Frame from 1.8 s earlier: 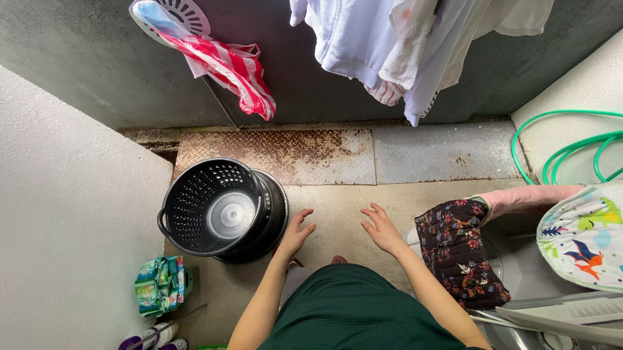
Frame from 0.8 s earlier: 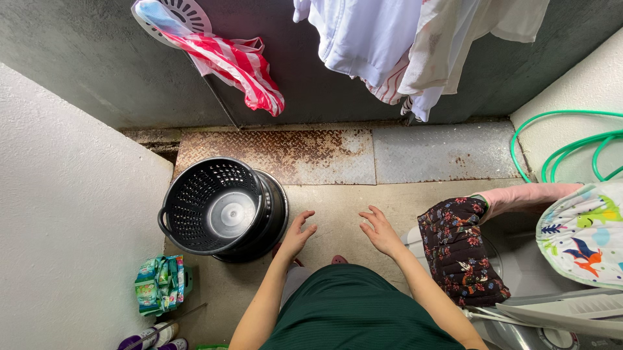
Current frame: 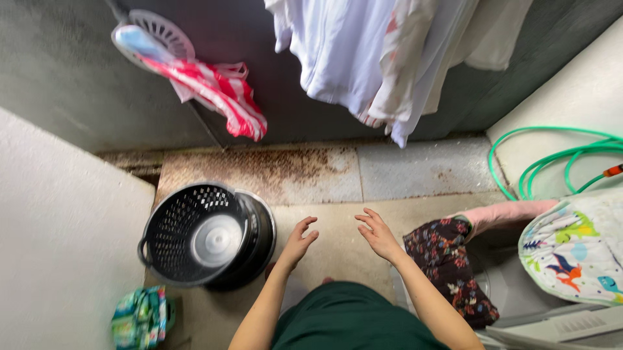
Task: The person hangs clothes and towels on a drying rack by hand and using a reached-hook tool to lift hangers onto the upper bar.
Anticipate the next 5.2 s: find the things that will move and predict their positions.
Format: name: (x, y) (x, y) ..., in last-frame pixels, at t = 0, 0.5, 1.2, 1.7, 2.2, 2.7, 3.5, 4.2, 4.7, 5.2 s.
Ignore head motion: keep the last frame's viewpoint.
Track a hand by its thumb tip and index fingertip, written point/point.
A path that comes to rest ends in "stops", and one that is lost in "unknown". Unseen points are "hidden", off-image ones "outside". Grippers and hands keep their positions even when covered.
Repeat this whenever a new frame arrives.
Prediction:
white towel with red tree print: (397, 63) outside outside outside outside stops
left hand: (317, 232)/(315, 219) (396, 27)/(385, 6) outside outside outside (287, 1)/(291, 6) outside outside outside outside
right hand: (360, 226)/(356, 218) (390, 26)/outside outside outside outside outside outside outside outside outside

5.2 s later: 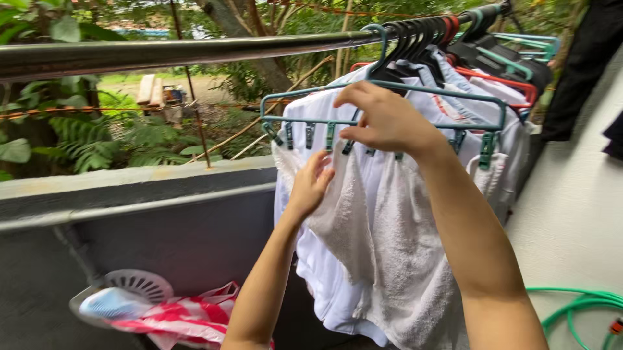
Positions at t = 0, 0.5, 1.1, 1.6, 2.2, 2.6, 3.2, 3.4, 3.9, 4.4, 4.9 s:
teal clip hanger: (382, 115) hidden hidden hidden hidden hidden hidden hidden (335, 120) (298, 99) (244, 119)
white towel with red tree print: (417, 253) (417, 253) (417, 253) (417, 253) (417, 253) (417, 253) (417, 253) (417, 253) (417, 253) (319, 250) (256, 280)
small plain white towel: (339, 214) (284, 212) (284, 212) (284, 212) (284, 212) (284, 212) (284, 212) (284, 212) (284, 212) (249, 157) (270, 192)
metal pole with red forked hook: hidden hidden hidden hidden hidden outside outside (403, 311) (433, 209) (346, 213) (296, 214)
left hand: (332, 168)/(328, 150) outside/(184, 344) outside unknown
right hand: (344, 136)/(339, 109) outside/(212, 349) outside unknown

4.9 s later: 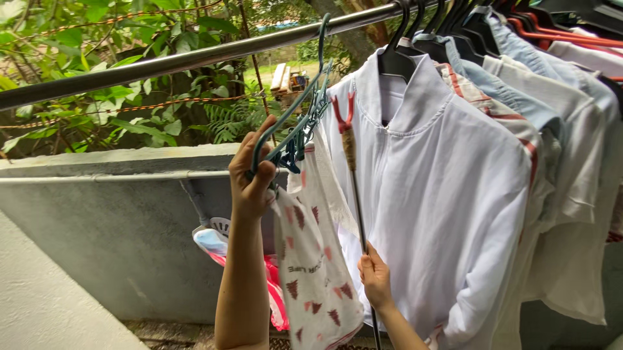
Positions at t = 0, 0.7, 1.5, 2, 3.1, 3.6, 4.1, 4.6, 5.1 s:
teal clip hanger: (297, 126) (283, 131) (176, 151) outside hidden hidden hidden hidden hidden
white towel with red tree print: (311, 267) (289, 264) (234, 304) outside hidden hidden hidden hidden hidden
small plain white towel: (333, 190) (338, 198) (321, 211) (100, 226) hidden hidden hidden hidden hidden
metal pole with red forked hook: (359, 214) (336, 222) (268, 240) (109, 322) outside outside outside (311, 192) (420, 198)
left hand: (267, 168)/(268, 120) (211, 178)/(219, 124) outside outside outside outside outside (326, 283)/(331, 279) (433, 309)/(434, 304)
right hand: (364, 255)/(362, 238) (341, 260)/(339, 244) (269, 285)/(262, 268) outside/(133, 340) outside outside outside (331, 320)/(320, 325) (429, 330)/(420, 341)

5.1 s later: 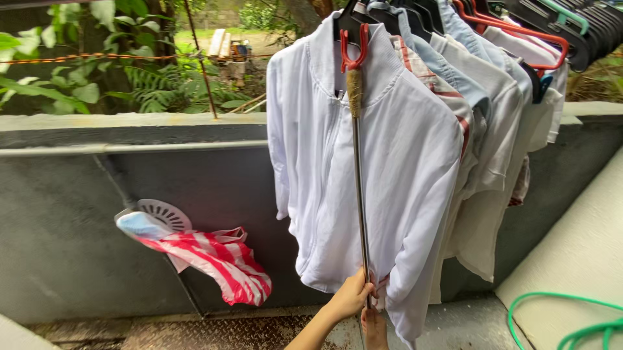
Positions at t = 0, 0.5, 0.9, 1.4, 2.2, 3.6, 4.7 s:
metal pole with red forked hook: (359, 180) (362, 187) (371, 181) (387, 192) outside outside outside
white zip jacket on hanger: (355, 170) (355, 170) (355, 170) (355, 161) outside hidden outside
left hand: (370, 283)/(371, 279) (365, 284)/(366, 278) (361, 280)/(362, 275) (367, 285)/(370, 280) outside outside outside
right hand: (367, 302)/(360, 312) (363, 302)/(355, 313) (358, 296)/(351, 308) (368, 298)/(361, 312) outside outside outside

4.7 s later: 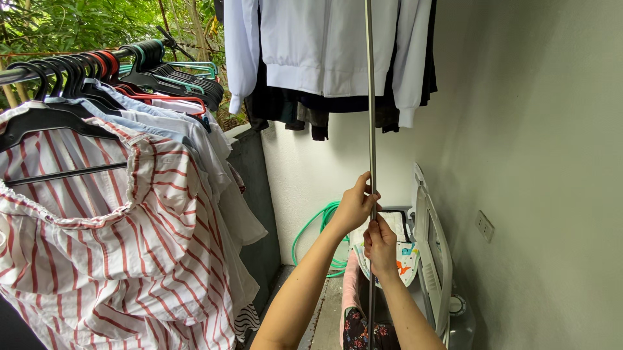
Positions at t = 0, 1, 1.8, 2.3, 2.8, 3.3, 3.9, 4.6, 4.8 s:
metal pole with red forked hook: (372, 136) (198, 287) (193, 252) (240, 242) (335, 169) (385, 125) (367, 114) (299, 177) (246, 216)
white zip jacket on hanger: (329, 49) hidden hidden hidden hidden (267, 122) stops
red-striped white garment on hanger: (112, 243) (112, 243) (112, 243) (186, 221) (316, 164) (420, 78) (320, 59) (257, 157) (257, 157)
left hand: (374, 196)/(372, 172) outside outside/(241, 347) outside/(256, 348) (321, 262)/(320, 263) (383, 190)/(379, 159) (367, 181)/(363, 145) (314, 240)/(312, 223) (279, 304)/(278, 298)
right hand: (372, 222)/(365, 220) outside outside outside (321, 313)/(311, 304) (381, 218)/(375, 223) (370, 187)/(359, 185) (318, 293)/(313, 299) (287, 343)/(280, 342)

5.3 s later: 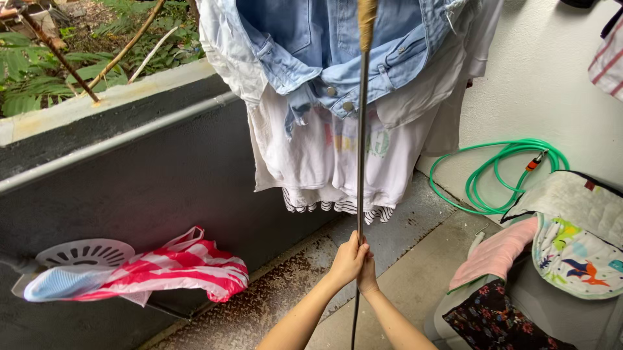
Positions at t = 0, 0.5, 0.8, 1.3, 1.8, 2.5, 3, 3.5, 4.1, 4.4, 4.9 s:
metal pole with red forked hook: (361, 136) (356, 118) (357, 121) (364, 119) (365, 138) (259, 160) (153, 148) outside outside outside outside
light blue denim shorts on hanger: (331, 58) (331, 58) (331, 58) (340, 21) (368, 49) (258, 94) (47, 46) outside hidden hidden hidden
left hand: (367, 244)/(363, 242) (369, 216)/(366, 215) (370, 216)/(367, 213) (374, 213)/(371, 212) (376, 240)/(372, 235) (332, 258)/(329, 254) (235, 237)/(233, 237) (70, 143)/(57, 128) outside outside (23, 147)/outside
right hand: (361, 246)/(350, 246) (366, 223)/(355, 229) (368, 222)/(355, 225) (371, 219)/(357, 225) (371, 239)/(357, 243) (330, 258)/(317, 265) (242, 243)/(241, 261) (189, 235)/(176, 242) (28, 141)/outside (5, 133)/outside (100, 192)/(79, 191)

